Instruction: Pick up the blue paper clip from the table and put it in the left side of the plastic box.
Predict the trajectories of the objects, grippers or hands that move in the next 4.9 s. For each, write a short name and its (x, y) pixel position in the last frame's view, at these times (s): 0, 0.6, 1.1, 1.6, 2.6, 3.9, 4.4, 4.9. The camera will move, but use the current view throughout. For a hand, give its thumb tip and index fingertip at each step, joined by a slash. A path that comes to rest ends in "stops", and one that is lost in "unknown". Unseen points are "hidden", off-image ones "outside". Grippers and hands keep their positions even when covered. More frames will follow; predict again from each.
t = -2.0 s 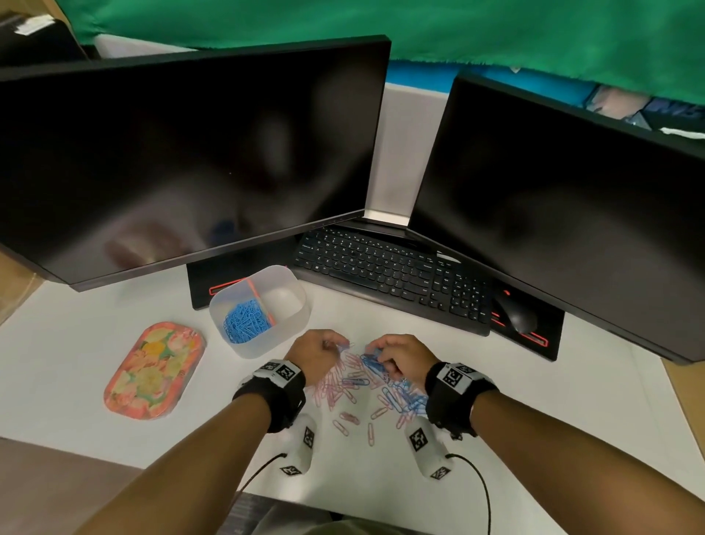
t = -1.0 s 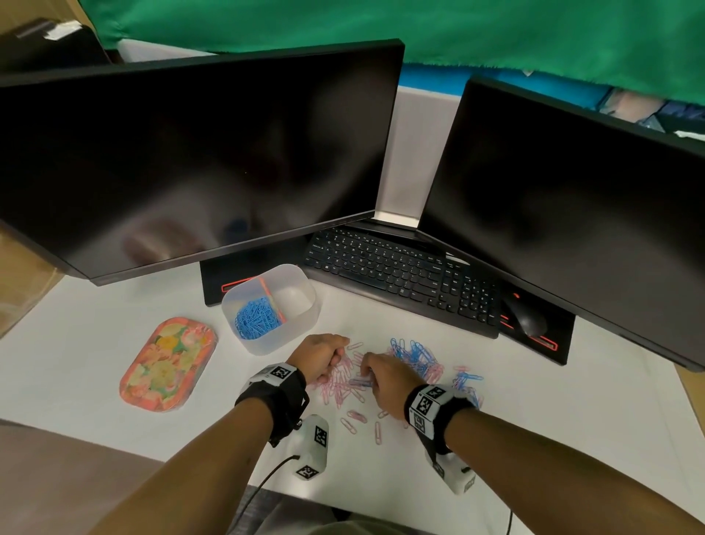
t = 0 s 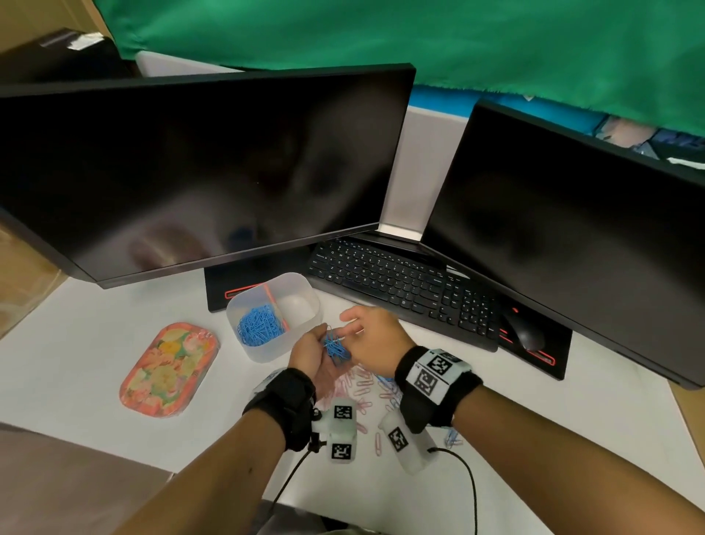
bunch of blue paper clips: (334, 349) (260, 319) hidden hidden hidden hidden hidden hidden
bunch of blue paper clips: (339, 347) (263, 320) hidden hidden hidden hidden hidden hidden
bunch of blue paper clips: hidden hidden hidden hidden hidden hidden (419, 363) (433, 353)
pile of pink and blue paper clips: (372, 388) (372, 388) (372, 388) (415, 393) (398, 400) stops
left hand: (327, 328)/(348, 332) (250, 289)/(255, 299) (387, 347)/(395, 342) (381, 399)/(406, 389) (399, 358)/(404, 361) (392, 357)/(391, 347) (383, 358)/(387, 360) (373, 352)/(391, 349)
right hand: (349, 334)/(339, 318) (413, 339)/(403, 332) (463, 380)/(447, 377) (429, 415)/(415, 380) (425, 362)/(424, 366) (414, 362)/(422, 353) (427, 367)/(424, 364) (419, 361)/(418, 357)

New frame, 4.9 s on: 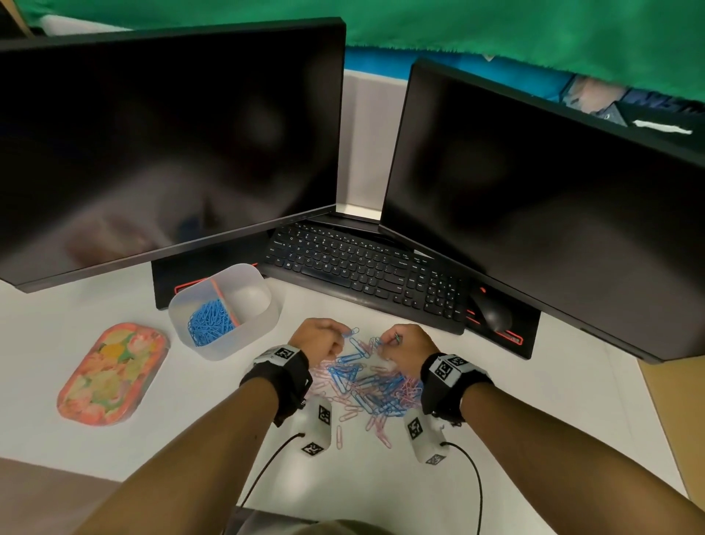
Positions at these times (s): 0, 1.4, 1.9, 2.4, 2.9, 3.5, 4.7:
bunch of blue paper clips: (351, 332) (358, 349) (308, 331) (190, 319) hidden hidden hidden
bunch of blue paper clips: (395, 340) (394, 344) (351, 330) (231, 310) hidden hidden hidden
left hand: (332, 343)/(350, 339) (340, 352)/(357, 351) (307, 322)/(311, 322) (188, 300)/(198, 297) (201, 292)/(212, 284) (328, 365)/(339, 360) (310, 356)/(319, 355)
right hand: (381, 349)/(380, 345) (382, 328)/(380, 332) (341, 309)/(333, 320) (211, 289)/(206, 303) (246, 285)/(245, 293) (375, 345)/(363, 351) (381, 337)/(367, 342)

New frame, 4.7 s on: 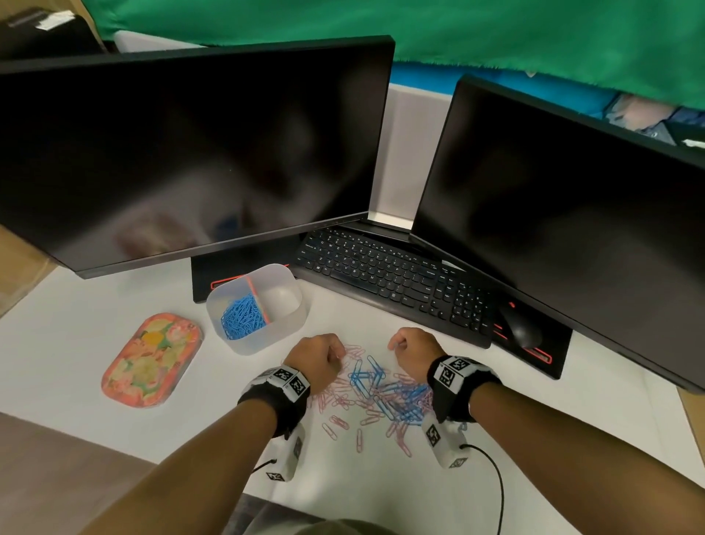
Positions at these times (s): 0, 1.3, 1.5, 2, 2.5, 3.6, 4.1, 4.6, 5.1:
bunch of blue paper clips: hidden (402, 365) (400, 368) (393, 345) (278, 313) hidden hidden hidden hidden
left hand: (335, 358)/(344, 357) (339, 352)/(352, 352) (360, 359)/(364, 360) (354, 363)/(358, 363) (238, 301)/(244, 300) (358, 378)/(369, 372) (346, 377)/(347, 370) (346, 362)/(361, 354) (383, 376)/(382, 380)
right hand: (406, 345)/(391, 349) (399, 354)/(393, 356) (388, 359)/(385, 364) (380, 353)/(376, 356) (268, 307)/(260, 308) (389, 375)/(374, 373) (395, 384)/(380, 385) (391, 372)/(371, 366) (438, 368)/(432, 373)

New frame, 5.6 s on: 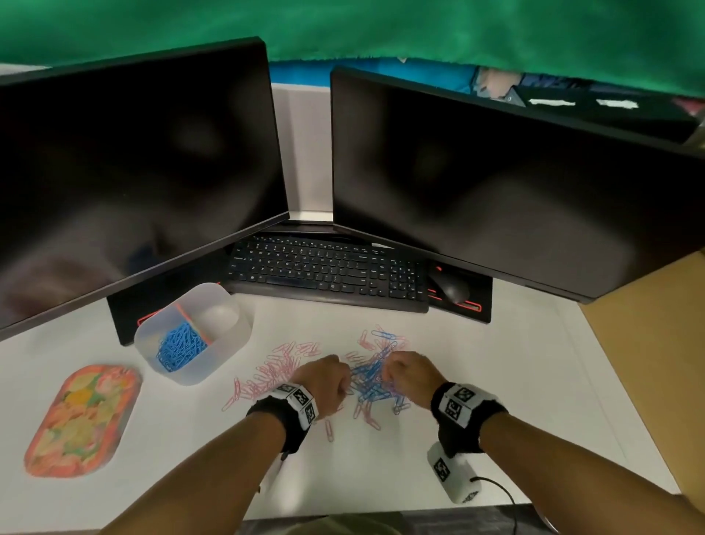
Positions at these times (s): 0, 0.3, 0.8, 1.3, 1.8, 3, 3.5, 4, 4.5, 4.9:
bunch of blue paper clips: (380, 353) (379, 357) (378, 363) (395, 366) (403, 372) (403, 367) (374, 356) (210, 333) hidden hidden
bunch of blue paper clips: hidden hidden hidden hidden hidden hidden (331, 353) (164, 350) hidden hidden
left hand: (344, 387)/(346, 386) (329, 384)/(334, 386) (315, 365)/(326, 367) (306, 358)/(320, 353) (329, 362)/(325, 355) (360, 385)/(361, 387) (325, 362)/(342, 353) (170, 321)/(178, 323) (155, 313)/(162, 309) (297, 336)/(307, 335)
right hand: (391, 370)/(389, 382) (363, 383)/(356, 377) (366, 367)/(358, 372) (388, 355)/(382, 361) (390, 353)/(384, 361) (392, 370)/(384, 374) (365, 338)/(360, 344) (193, 325)/(183, 334) (206, 311)/(200, 313) (368, 329)/(359, 332)

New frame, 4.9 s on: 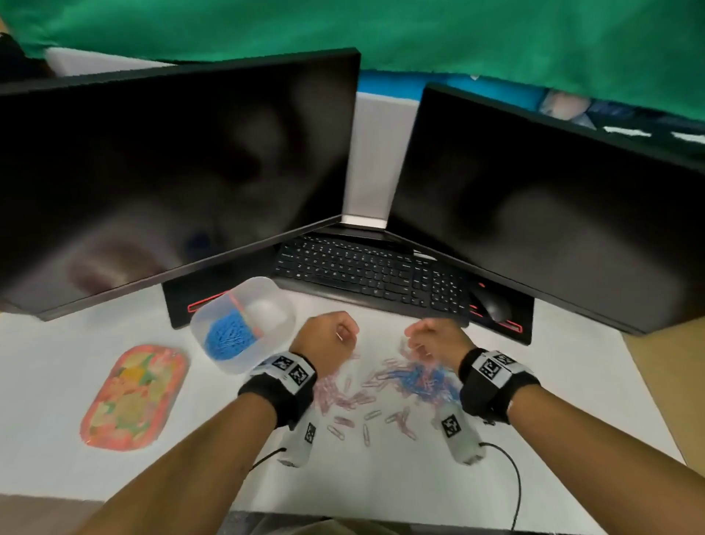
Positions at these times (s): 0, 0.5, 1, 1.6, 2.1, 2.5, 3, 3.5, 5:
left hand: (347, 338)/(358, 338) (393, 373)/(397, 370) (378, 364)/(378, 367) (377, 360)/(392, 358) (370, 327)/(373, 348) (386, 371)/(385, 372) (371, 356)/(381, 354) (385, 356)/(377, 361) (400, 366)/(410, 367)
right hand: (415, 339)/(406, 341) (459, 396)/(456, 383) (459, 386)/(451, 391) (475, 378)/(467, 374) (460, 368)/(450, 362) (468, 364)/(461, 372) (463, 362)/(457, 359) (466, 368)/(463, 360) (452, 391)/(455, 382)

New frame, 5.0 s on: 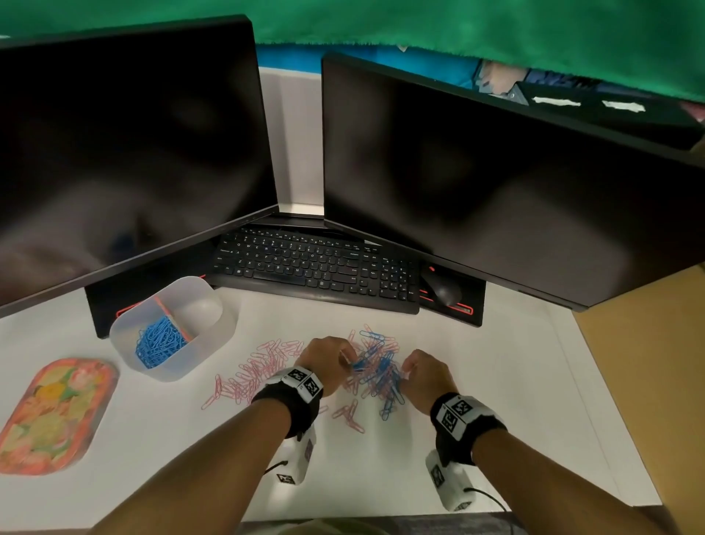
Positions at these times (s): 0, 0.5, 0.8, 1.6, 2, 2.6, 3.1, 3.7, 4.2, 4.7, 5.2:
bunch of blue paper clips: hidden (341, 356) (288, 353) (128, 339) hidden hidden hidden hidden hidden hidden hidden
bunch of blue paper clips: hidden hidden (384, 362) (148, 333) hidden hidden hidden hidden hidden hidden hidden
left hand: (345, 359)/(356, 359) (341, 356)/(349, 360) (291, 344)/(299, 342) (112, 304)/(131, 309) (133, 305)/(140, 299) (320, 353)/(330, 356) (360, 362)/(356, 360) (322, 361)/(335, 355) (331, 354)/(331, 352) (321, 362)/(327, 362) (334, 360)/(334, 351)
right hand: (400, 380)/(403, 371) (412, 373)/(400, 368) (381, 355)/(377, 358) (137, 315)/(137, 322) (163, 302)/(147, 299) (395, 359)/(386, 361) (404, 387)/(395, 381) (417, 368)/(401, 364) (400, 357)/(386, 352) (388, 360)/(387, 361) (388, 357)/(384, 350)

